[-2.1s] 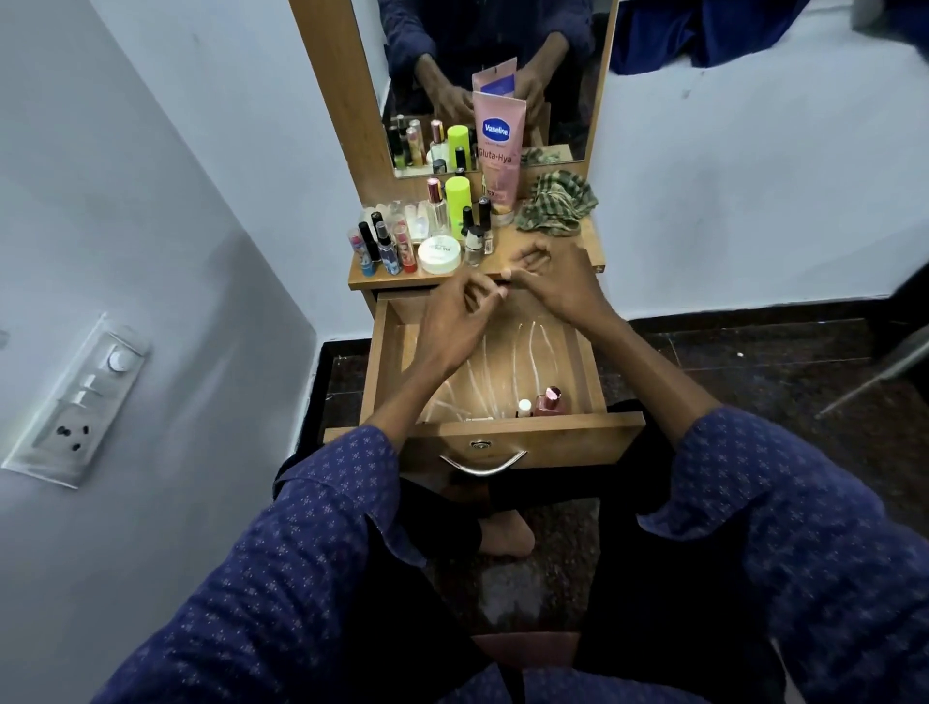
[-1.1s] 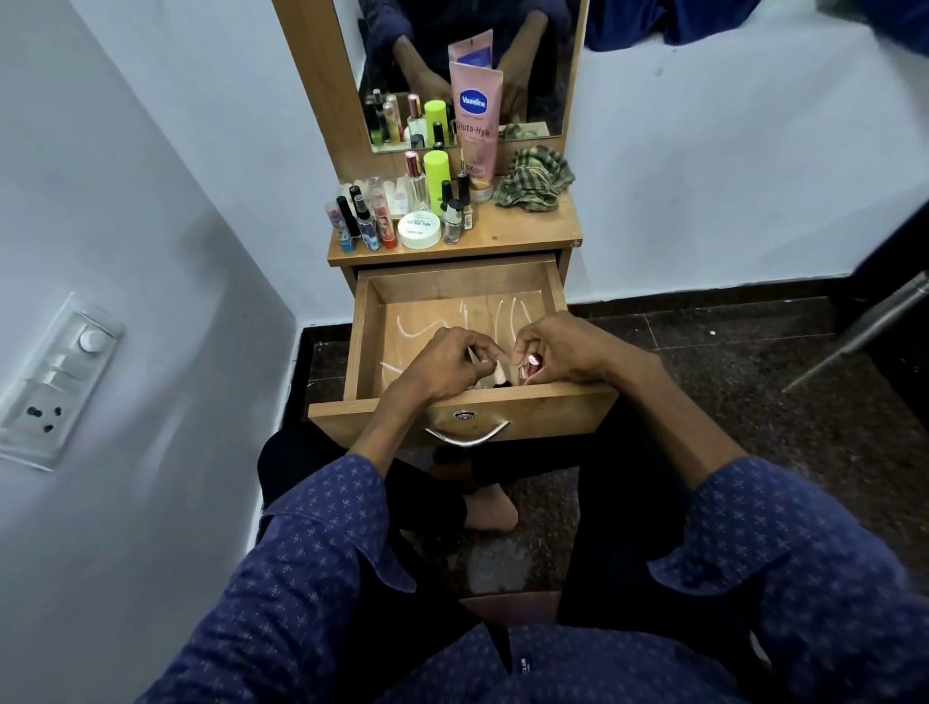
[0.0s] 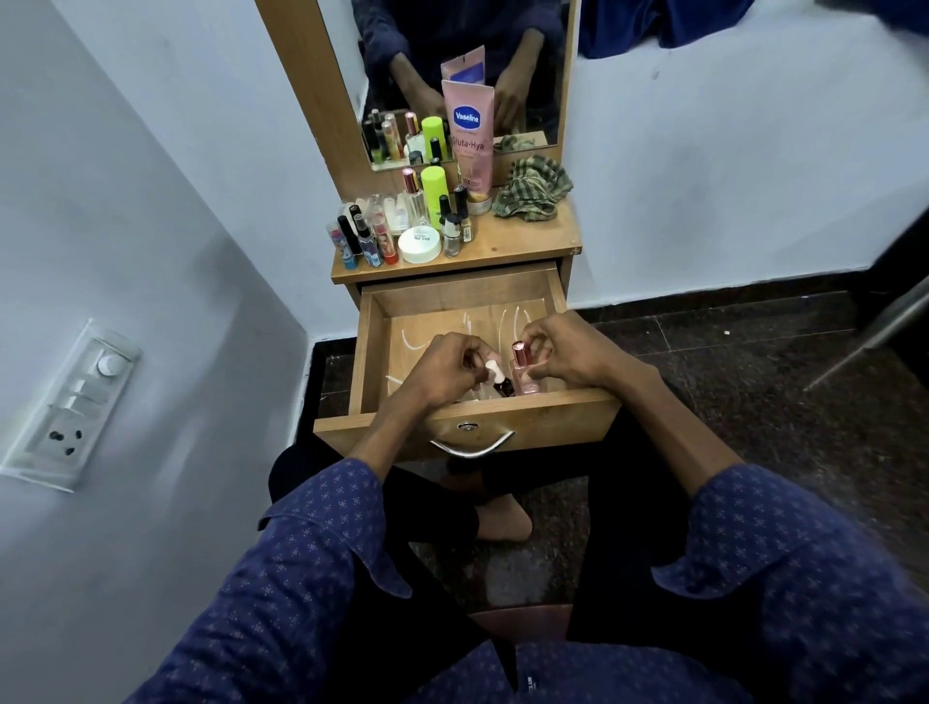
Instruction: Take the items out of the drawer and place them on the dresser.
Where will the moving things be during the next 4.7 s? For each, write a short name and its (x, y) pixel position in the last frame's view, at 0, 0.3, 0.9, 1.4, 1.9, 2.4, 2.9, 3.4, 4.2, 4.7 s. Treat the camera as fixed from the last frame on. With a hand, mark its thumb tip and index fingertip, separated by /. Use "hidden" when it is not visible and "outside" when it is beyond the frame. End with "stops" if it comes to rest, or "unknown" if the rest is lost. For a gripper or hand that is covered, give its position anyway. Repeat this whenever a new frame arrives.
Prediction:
pink perfume bottle: (524, 369) (521, 305) (492, 197) (483, 193) stops
dark nail polish with white cap: (499, 379) (488, 311) (478, 233) (475, 227) stops
small bottle with wide black cap: hidden hidden hidden hidden hidden hidden hidden (439, 355) (505, 216) (492, 229)
left hand: (485, 378)/(490, 367) (486, 306)/(483, 299) (478, 215)/(479, 208) (475, 214)/(475, 202) (456, 282)/(445, 304) (428, 379)/(420, 394) (417, 370)/(422, 375) (401, 359)/(415, 355) (515, 359)/(533, 366) (481, 338)/(481, 326)
right hand: (528, 383)/(529, 364) (519, 312)/(521, 284) (486, 203)/(500, 178) (478, 210)/(498, 188) (464, 293)/(467, 309) (444, 403)/(448, 406) (442, 404)/(438, 406) (436, 350)/(441, 357) (499, 223)/(518, 228) (501, 245)/(500, 233)

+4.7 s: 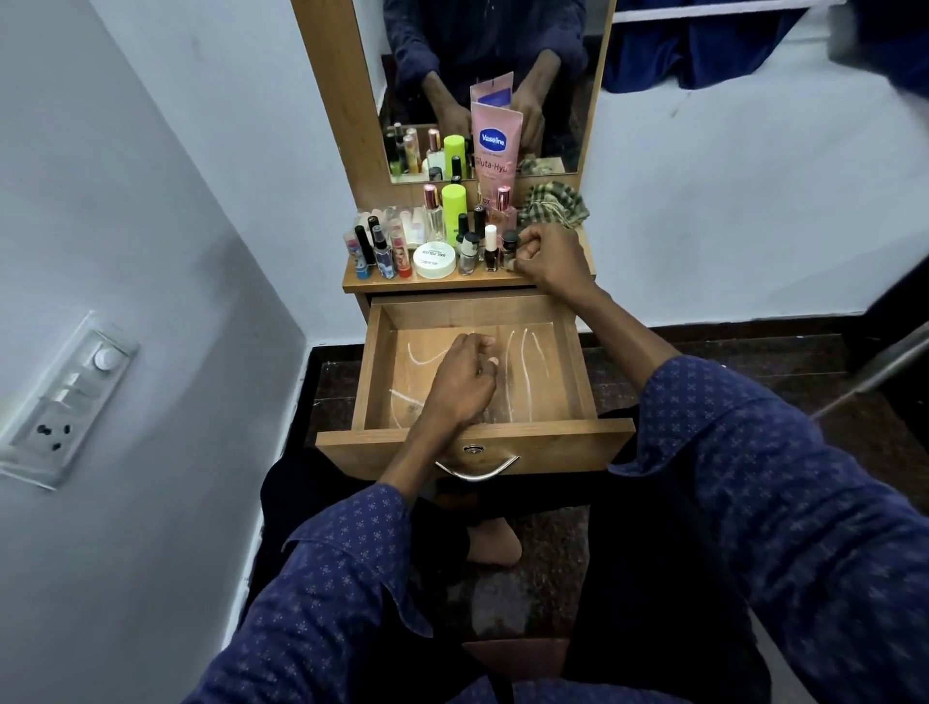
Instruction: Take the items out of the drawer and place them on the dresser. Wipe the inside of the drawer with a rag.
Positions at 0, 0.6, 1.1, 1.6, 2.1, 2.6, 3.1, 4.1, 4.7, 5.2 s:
green checkered rag: (553, 208) (547, 211) (538, 300) (496, 351) (447, 377) (424, 391) (411, 362) (487, 350) (405, 354) (521, 348)
left hand: (490, 359)/(490, 347) (488, 360)/(489, 348) (479, 327)/(492, 330) (479, 333)/(480, 326) (395, 364)/(377, 336) (375, 370)/(379, 343) (383, 367)/(377, 331) (385, 386)/(370, 336) stops
right hand: (516, 267)/(516, 255) (542, 243)/(535, 215) (567, 290)/(547, 285) (501, 336)/(503, 340) (465, 382)/(457, 357) (404, 401)/(400, 385) (418, 354)/(411, 355) (492, 357)/(478, 340) (403, 367)/(390, 350) (537, 327)/(534, 331)

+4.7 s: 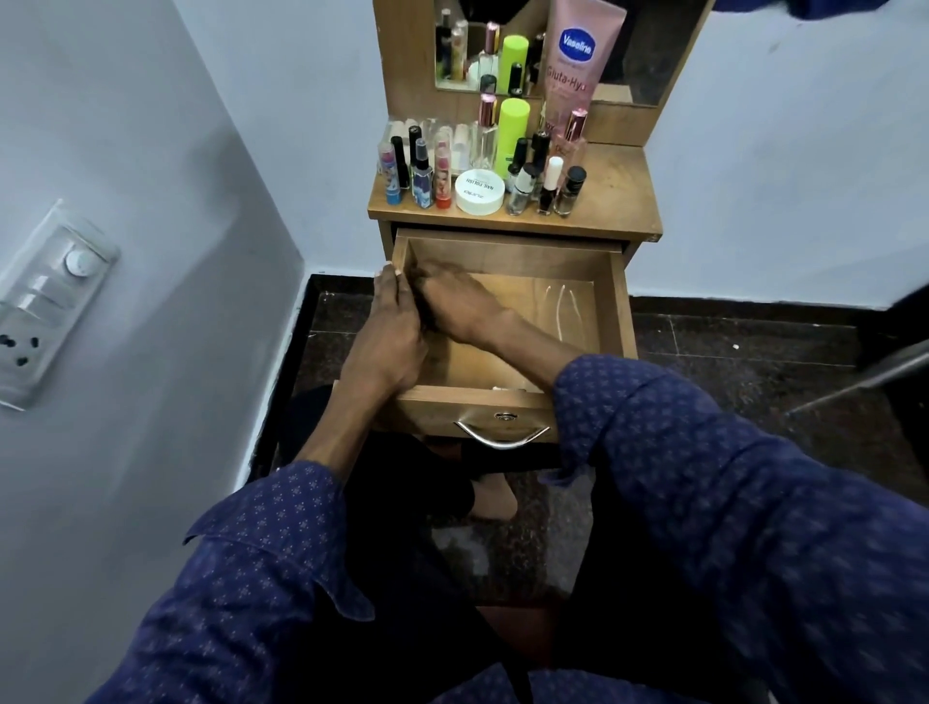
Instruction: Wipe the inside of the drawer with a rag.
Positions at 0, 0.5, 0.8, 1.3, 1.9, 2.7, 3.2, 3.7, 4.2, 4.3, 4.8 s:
green checkered rag: (422, 298) (548, 307) (505, 369) (537, 362) (546, 375) (517, 377) (472, 370) (445, 373) (385, 346) (384, 329) (393, 347)
left hand: (408, 330)/(396, 270) (409, 332)/(398, 268) (408, 331)/(397, 271) (409, 331)/(395, 273) (407, 321)/(398, 278) (409, 315)/(400, 280) (408, 310)/(405, 294) (360, 252)/(386, 271) (321, 246)/(358, 266) (327, 248)/(386, 269) (345, 262)/(370, 262)
right hand: (428, 314)/(414, 293) (584, 287)/(578, 291) (517, 381)/(510, 367) (560, 359)/(552, 341) (564, 380)/(562, 372) (521, 377)/(541, 391) (482, 368)/(493, 381) (435, 361)/(460, 378) (386, 373)/(385, 351) (402, 328)/(390, 317) (388, 382)/(389, 363)

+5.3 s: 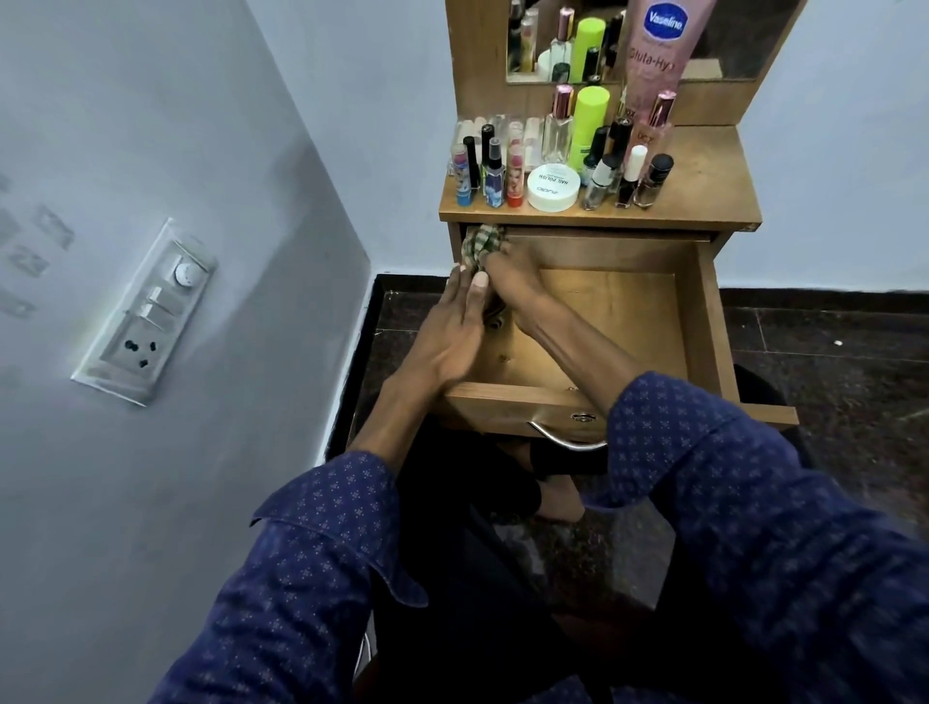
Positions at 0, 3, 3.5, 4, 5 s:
green checkered rag: (483, 250) hidden hidden (519, 267) (540, 236)
left hand: (483, 275)/(470, 261) (510, 361)/(465, 275) (511, 354)/(464, 271) (513, 353)/(467, 270) (501, 346)/(462, 271)

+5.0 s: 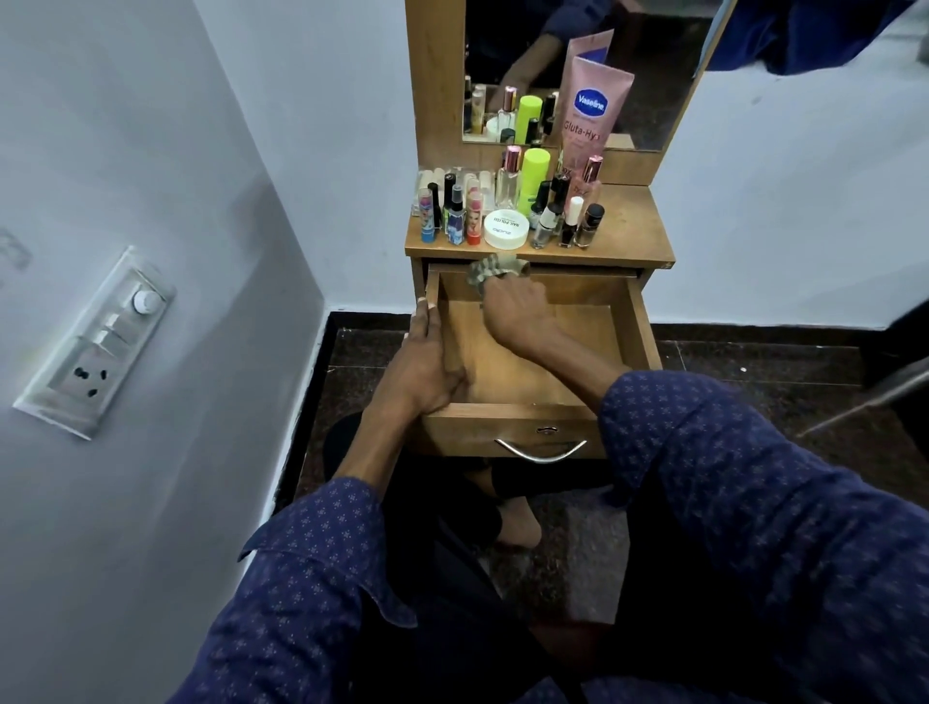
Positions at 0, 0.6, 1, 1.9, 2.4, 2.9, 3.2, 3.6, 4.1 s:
green checkered rag: (496, 270) (457, 294) (591, 312) (574, 312) (589, 315) (549, 337) (575, 322) (557, 362) (589, 334)
left hand: (465, 369)/(427, 301) (466, 369)/(429, 301) (530, 355)/(496, 298) (552, 392)/(514, 313) (549, 393)/(497, 314) (530, 355)/(524, 302) (526, 349)/(527, 319) (524, 368)/(526, 356) (597, 360)/(578, 349)
right hand: (498, 291)/(495, 298) (453, 287)/(442, 293) (604, 284)/(586, 281) (573, 281)/(561, 280) (608, 290)/(590, 292) (568, 310)/(557, 321) (591, 324)/(587, 316) (562, 375)/(547, 325) (596, 333)/(607, 328)

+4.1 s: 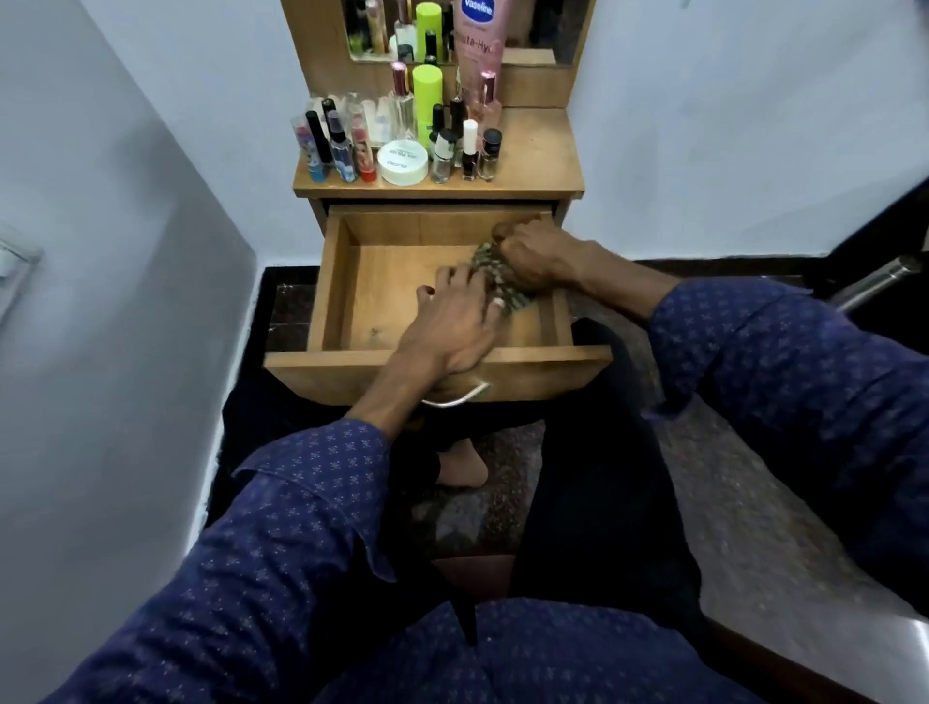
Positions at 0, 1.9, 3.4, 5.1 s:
green checkered rag: (498, 271) (532, 326) (546, 316) (505, 335)
left hand: (497, 298)/(484, 288) (545, 385)/(500, 259) (550, 372)/(492, 253) (367, 273)/(325, 253)
right hand: (504, 270)/(516, 264) (563, 333)/(541, 315) (587, 323)/(564, 308) (507, 333)/(524, 335)

